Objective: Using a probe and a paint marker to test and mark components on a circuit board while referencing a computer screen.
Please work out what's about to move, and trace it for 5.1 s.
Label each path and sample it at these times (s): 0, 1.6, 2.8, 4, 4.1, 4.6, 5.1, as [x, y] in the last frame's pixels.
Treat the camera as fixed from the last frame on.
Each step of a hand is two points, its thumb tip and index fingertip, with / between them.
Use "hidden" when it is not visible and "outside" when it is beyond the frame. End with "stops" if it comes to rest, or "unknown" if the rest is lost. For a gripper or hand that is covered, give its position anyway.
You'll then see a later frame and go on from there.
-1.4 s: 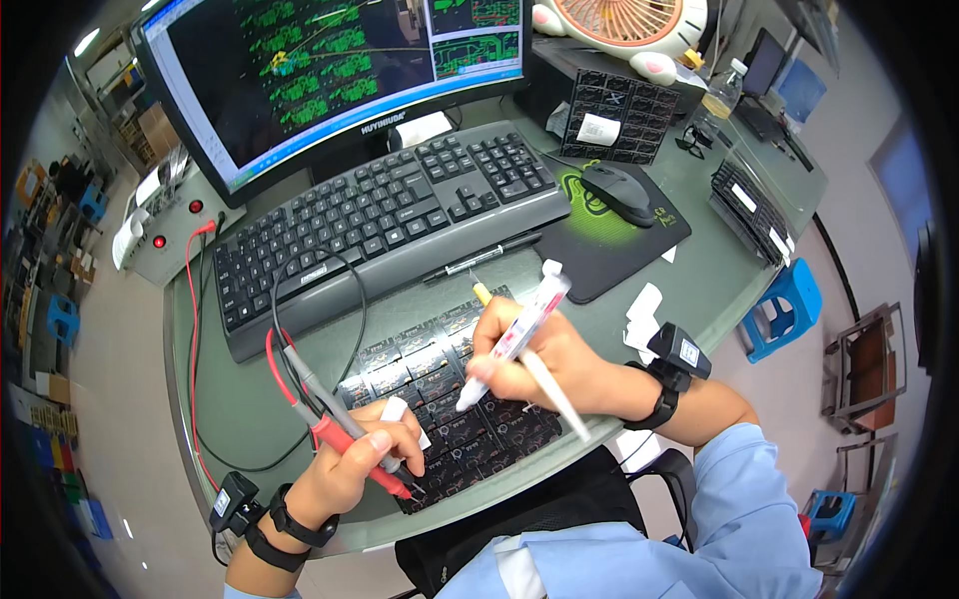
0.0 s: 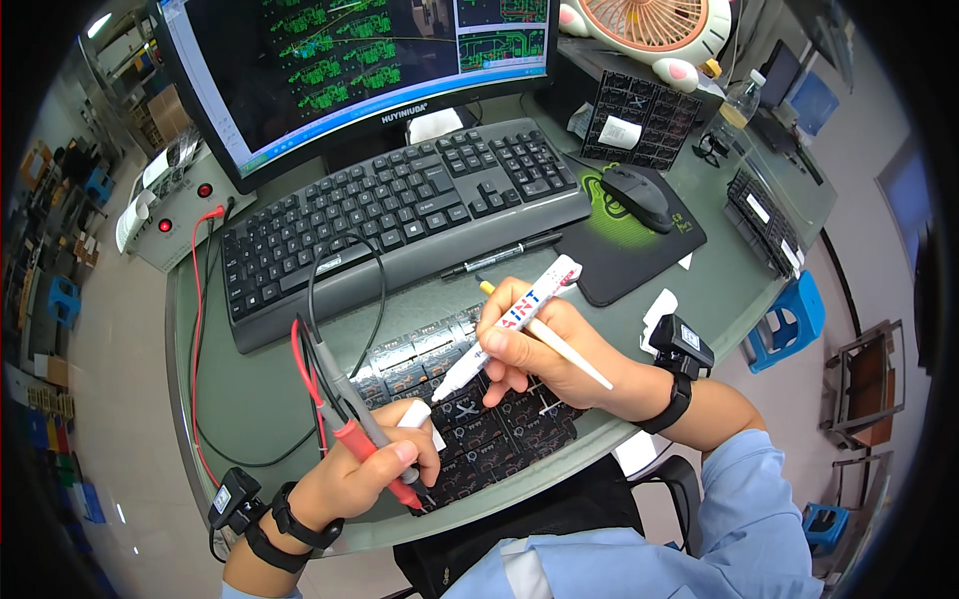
red and gray test probes: [360, 434] [363, 439] [367, 439] [327, 498] [327, 509] [298, 455] [288, 428]
white paint marker: [508, 326] [518, 303] stops
white marker cap: [415, 415] [463, 283] stops
white craft knife with yellow tip: [548, 335] [553, 433] [564, 442] [524, 296] [554, 268] [696, 106] [687, 103]
black circuit board panel: [462, 407] [459, 400] [462, 400] [458, 386] [469, 343] [642, 119] [630, 124]
left hand: [410, 445]/[426, 481] [418, 449]/[436, 487] [418, 448]/[433, 488] [384, 514]/[404, 502] [379, 520]/[409, 504] [330, 450]/[384, 448] [301, 407]/[357, 423]
right hand: [480, 335]/[485, 340] [513, 443]/[508, 428] [520, 444]/[531, 432] [484, 313]/[486, 278] [505, 290]/[514, 255] [676, 92]/[689, 83] [670, 89]/[682, 78]

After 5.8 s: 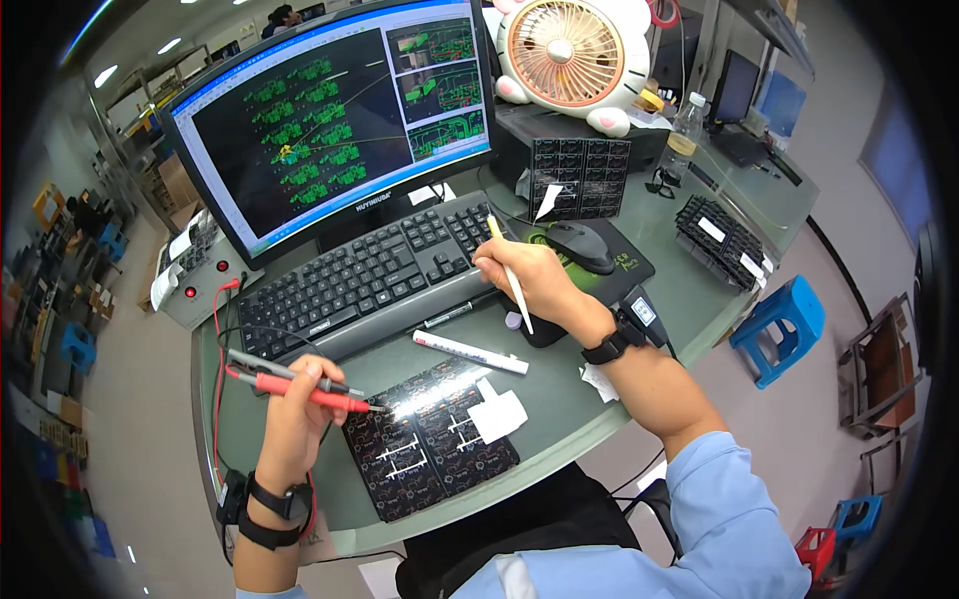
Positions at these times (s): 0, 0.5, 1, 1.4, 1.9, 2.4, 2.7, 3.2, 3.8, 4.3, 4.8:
red and gray test probes: [297, 383] [302, 369] [302, 372] [305, 372] [308, 374] [310, 371] [312, 371] [318, 374] [335, 382] [378, 402] [380, 398]
white craft knife with yellow tip: [511, 276] [509, 273] [508, 274] [506, 274] [504, 273] [504, 275] [504, 276] [505, 275] [505, 274] [541, 232] [509, 253]
left hand: [312, 363]/[334, 377] [313, 345]/[334, 358] [315, 347]/[337, 359] [318, 347]/[342, 358] [323, 348]/[347, 362] [324, 348]/[349, 362] [330, 349]/[352, 362] [334, 351]/[357, 366] [361, 363]/[377, 372] [417, 410]/[420, 400] [421, 405]/[423, 397]
right hand: [479, 267]/[485, 259] [482, 262]/[487, 259] [481, 263]/[486, 264] [479, 266]/[486, 264] [478, 266]/[485, 263] [477, 269]/[484, 265] [478, 269]/[483, 268] [478, 270]/[483, 268] [477, 267]/[481, 266] [507, 212]/[502, 215] [479, 248]/[480, 247]

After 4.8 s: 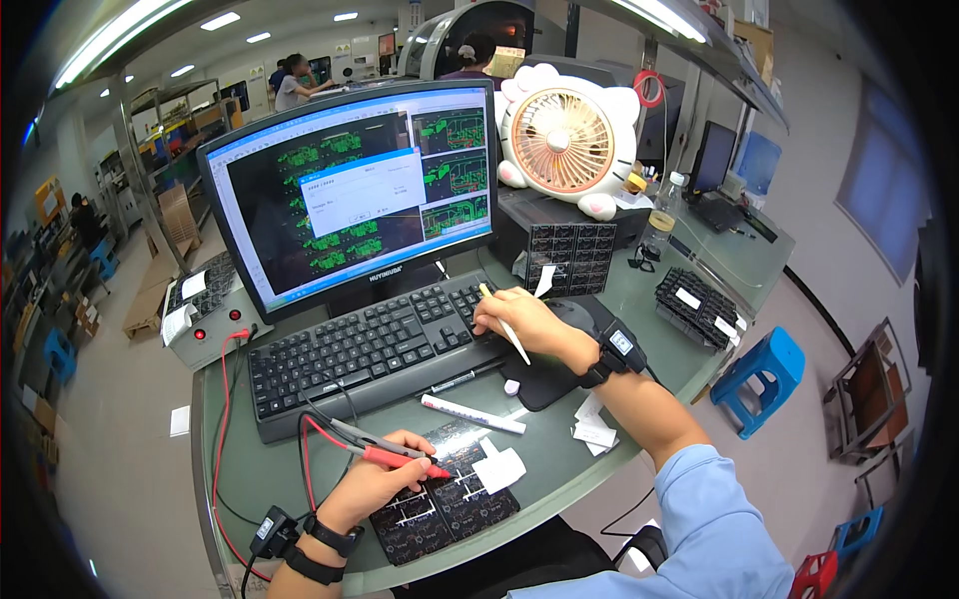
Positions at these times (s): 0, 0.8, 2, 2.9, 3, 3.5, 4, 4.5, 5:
red and gray test probes: [390, 454] [388, 451] [395, 463] [409, 466] stops
white craft knife with yellow tip: [506, 326] [480, 300] [527, 320] [495, 311] [495, 312] [497, 287] [508, 309] [508, 303] [501, 307]
left hand: [428, 461]/[429, 454] [429, 459]/[431, 454] [440, 474]/[439, 459] [454, 480]/[451, 465] stops
right hand: [479, 322]/[480, 321] [460, 294]/[464, 294] [504, 303]/[504, 298] [471, 304]/[469, 301] [471, 306]/[473, 304] [480, 272]/[488, 272] [483, 294]/[486, 296] [483, 288]/[481, 288] [477, 296]/[479, 297]

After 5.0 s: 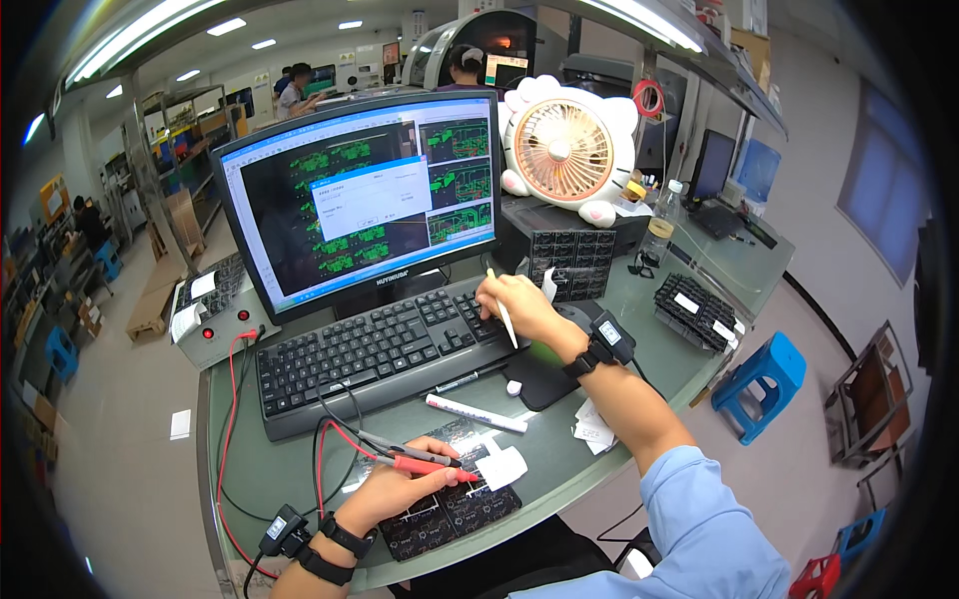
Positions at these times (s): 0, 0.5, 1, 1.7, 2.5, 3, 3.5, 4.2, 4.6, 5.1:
red and gray test probes: [418, 461] [410, 456] [318, 414] [329, 423] [384, 476] [375, 467] [366, 457] [389, 473] [384, 470] [391, 477]
white paint marker: [477, 413] [477, 413] [477, 413] [477, 413] [477, 413] [477, 413] [477, 413] [488, 432] [526, 431] [523, 452]
white marker cap: [435, 401] [435, 401] [435, 401] [435, 401] [435, 401] [435, 401] [435, 401] [434, 472] stops
white craft knife with yellow tip: [503, 311] [525, 311] [494, 396] [494, 395] [505, 403] [505, 403] [517, 389] [495, 432] [522, 433] [513, 452]
left hand: [456, 472]/[456, 460] [449, 464]/[452, 456] [336, 399]/[361, 411] [349, 409]/[385, 427] [424, 491]/[448, 514] unknown
right hand: [480, 300]/[482, 302] [508, 299]/[515, 298] [470, 410]/[471, 390] [471, 402]/[475, 388] [474, 404]/[476, 395] [474, 405]/[483, 396] [496, 402]/[495, 382] [456, 465]/[459, 437] [481, 453]/[490, 439] [473, 469]/[488, 452]

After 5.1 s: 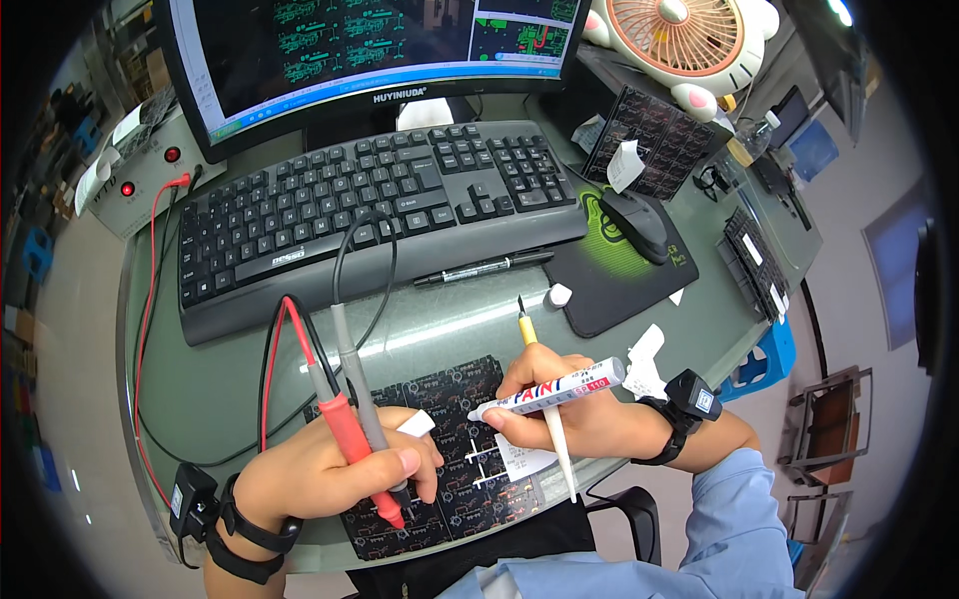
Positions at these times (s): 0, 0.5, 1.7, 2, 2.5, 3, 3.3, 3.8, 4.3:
red and gray test probes: [357, 430] [355, 429] [353, 413] [246, 338] [207, 317] [237, 320] [265, 315] [276, 309] [255, 304]
white paint marker: [548, 391] [552, 374] [613, 388] [555, 484] [567, 493] [578, 263] [616, 325] [580, 343] [640, 312]
white marker cap: [417, 425] [414, 424] [407, 404] [296, 284] hidden hidden hidden hidden hidden
white craft knife with yellow tip: [550, 407] [559, 402] [618, 408] [572, 495] [585, 506] [602, 288] [629, 368] [591, 371] [662, 350]
black circuit board panel: [437, 457] [438, 458] [441, 469] [425, 455] [423, 462] [418, 348] [420, 346] [421, 347] [413, 323]
left hand: [413, 457]/[425, 495] [411, 457]/[424, 492] [409, 433]/[424, 475] [283, 311]/[343, 338] [236, 278]/[276, 257] [314, 335]/[320, 347] [337, 334]/[310, 360] [338, 328]/[309, 355] [325, 322]/[307, 347]
right hand: [485, 423]/[511, 399] [492, 410]/[518, 389] [554, 388]/[550, 371] [532, 516]/[542, 492] [547, 498]/[543, 496] [546, 258]/[547, 242] [565, 333]/[573, 325] [535, 358]/[560, 352] [616, 315]/[617, 310]

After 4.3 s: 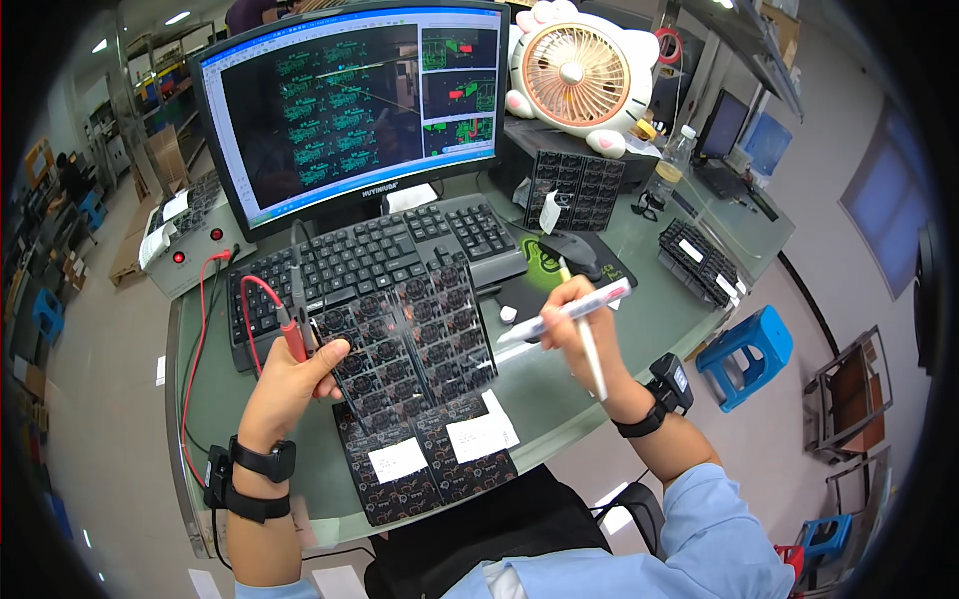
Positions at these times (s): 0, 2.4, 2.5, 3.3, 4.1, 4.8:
red and gray test probes: [297, 329] [369, 411] [368, 411] [377, 396] [384, 421] [403, 435]
white paint marker: [565, 311] [512, 339] [506, 340] [467, 344] stops
white marker cap: hidden [416, 414] [417, 415] [419, 393] [421, 326] [421, 326]
white craft knife with yellow tip: [584, 332] [550, 341] [547, 342] [513, 353] [560, 449] [564, 462]
black circuit board panel: [403, 341] [442, 466] [441, 465] [432, 469] [435, 453] [434, 455]
left hand: [344, 339]/[332, 360] [405, 432]/[423, 470] [407, 435]/[424, 472] [414, 405]/[427, 449] [418, 429]/[409, 478] [435, 444]/[430, 473]
right hand: [539, 313]/[544, 312] [506, 321]/[494, 336] [503, 316]/[496, 338] [459, 339]/[461, 344] [517, 454]/[509, 441] [520, 465]/[523, 454]

